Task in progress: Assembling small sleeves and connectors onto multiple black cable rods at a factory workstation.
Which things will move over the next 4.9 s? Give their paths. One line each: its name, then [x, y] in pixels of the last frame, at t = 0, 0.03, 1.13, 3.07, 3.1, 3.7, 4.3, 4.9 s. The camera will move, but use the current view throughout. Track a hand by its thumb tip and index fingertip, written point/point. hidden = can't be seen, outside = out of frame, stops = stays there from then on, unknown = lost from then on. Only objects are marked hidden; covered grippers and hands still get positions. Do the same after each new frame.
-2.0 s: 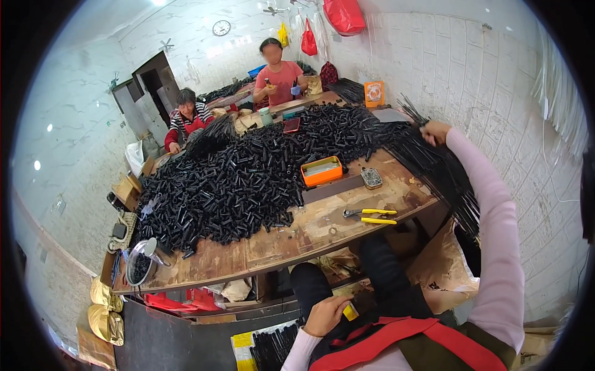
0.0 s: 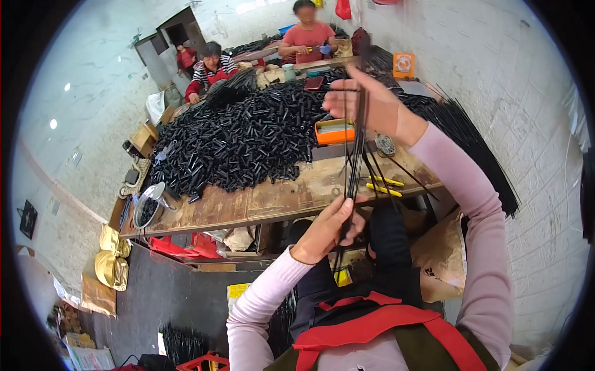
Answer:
bundle of thin black rods: [352, 176] [354, 178] [325, 184] [328, 157] [328, 160] [330, 162] [345, 165] [334, 183]
thin black hinged rod: hidden hidden [427, 90] [367, 119] [360, 135] hidden hidden hidden
left hand: [347, 197]/[359, 195] [347, 198]/[364, 197] [330, 187]/[338, 176] [337, 166]/[342, 157] [337, 167]/[343, 158] [330, 167]/[342, 163] [338, 168]/[356, 171] [306, 151]/[315, 151]
right hand: [357, 64]/[335, 85] [353, 72]/[328, 93] [443, 45]/[436, 54] [377, 120]/[371, 116] [367, 130]/[362, 126] [328, 120]/[312, 122] [334, 139]/[322, 140] [328, 201]/[323, 199]

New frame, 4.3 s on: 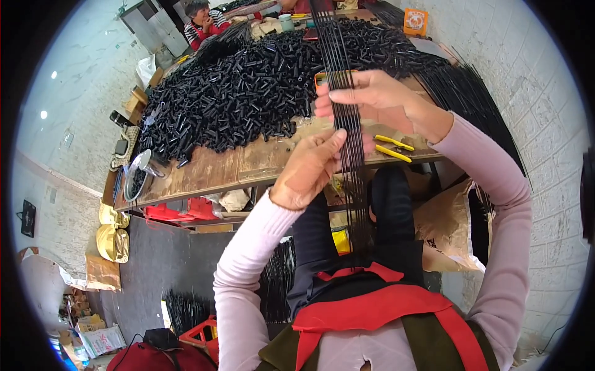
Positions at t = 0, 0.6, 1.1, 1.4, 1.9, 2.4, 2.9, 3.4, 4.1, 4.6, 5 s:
bundle of thin black rods: [347, 125] [334, 144] [337, 138] [337, 144] [340, 134] [332, 117] [332, 134] [332, 141] stops
left hand: [338, 129]/[359, 133] [301, 107]/[312, 106] [334, 137]/[339, 127] [329, 119]/[330, 110] [339, 139]/[339, 124] [345, 142]/[349, 118] [335, 123]/[335, 111] [331, 118]/[336, 110] [334, 123]/[339, 112] stops
right hand: [333, 94]/[319, 96] [326, 165]/[321, 162] [334, 174]/[328, 168] [334, 169]/[327, 166] [357, 132]/[354, 130] [338, 84]/[339, 83] [363, 98]/[350, 87] [376, 132]/[344, 105] [372, 122]/[355, 102] [368, 125]/[349, 105] [369, 122]/[348, 105]

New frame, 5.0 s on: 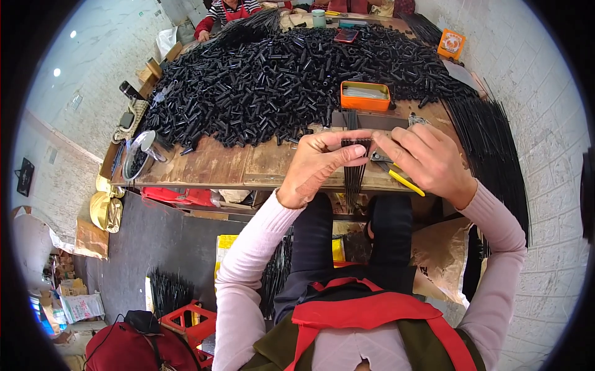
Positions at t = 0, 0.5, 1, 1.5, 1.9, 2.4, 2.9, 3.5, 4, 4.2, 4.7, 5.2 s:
bundle of thin black rods: [353, 167] [353, 169] [353, 164] [354, 169] [353, 166] [353, 167] hidden hidden [354, 167] [354, 167] [351, 186] [351, 187]
thin silver wire pin: [364, 139] [354, 139] [345, 170] [369, 210] [363, 198] [364, 200] hidden hidden [371, 200] [370, 198] [347, 274] [347, 273]
left hand: [362, 150]/[367, 134] [361, 159]/[365, 141] [359, 199]/[367, 165] [347, 186]/[373, 165] [356, 196]/[370, 165] [359, 198]/[370, 166] unknown
right hand: [398, 155]/[382, 134] [396, 134]/[382, 121] [378, 104]/[375, 102] [368, 93]/[369, 93] [373, 118]/[368, 114] [368, 117]/[363, 115] [364, 114]/[358, 110] [374, 115]/[372, 113] [365, 93]/[365, 91] [369, 93]/[369, 92] [377, 119]/[371, 114] [382, 121]/[372, 116]

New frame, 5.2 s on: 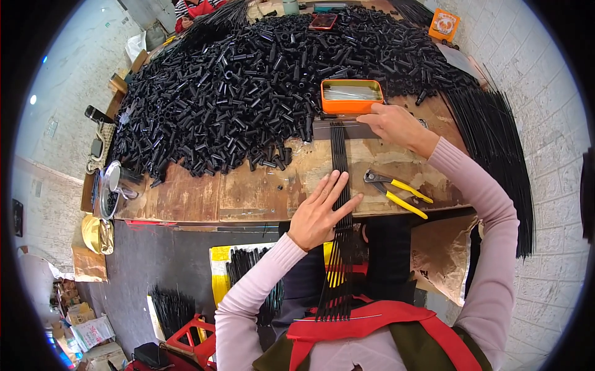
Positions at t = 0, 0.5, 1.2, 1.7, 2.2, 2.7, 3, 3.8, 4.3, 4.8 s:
bundle of thin black rods: [342, 211] [343, 212] [344, 211] [343, 190] [391, 227] [388, 247] [387, 256] [346, 229] stops
thin silver wire pin: [344, 308] [343, 307] [348, 300] [346, 221] hidden hidden hidden hidden hidden hidden
thin silver wire pin: [346, 121] [342, 121] [332, 122] hidden hidden hidden hidden hidden hidden hidden
right hand: [373, 125]/[361, 119] [369, 122]/[360, 118] [351, 119]/[346, 115] [345, 243]/[333, 222] [424, 145]/[390, 130] [366, 200]/[371, 187] [427, 174]/[400, 213] [339, 232]/[336, 226] [335, 242]/[330, 240] [338, 237]/[333, 237]

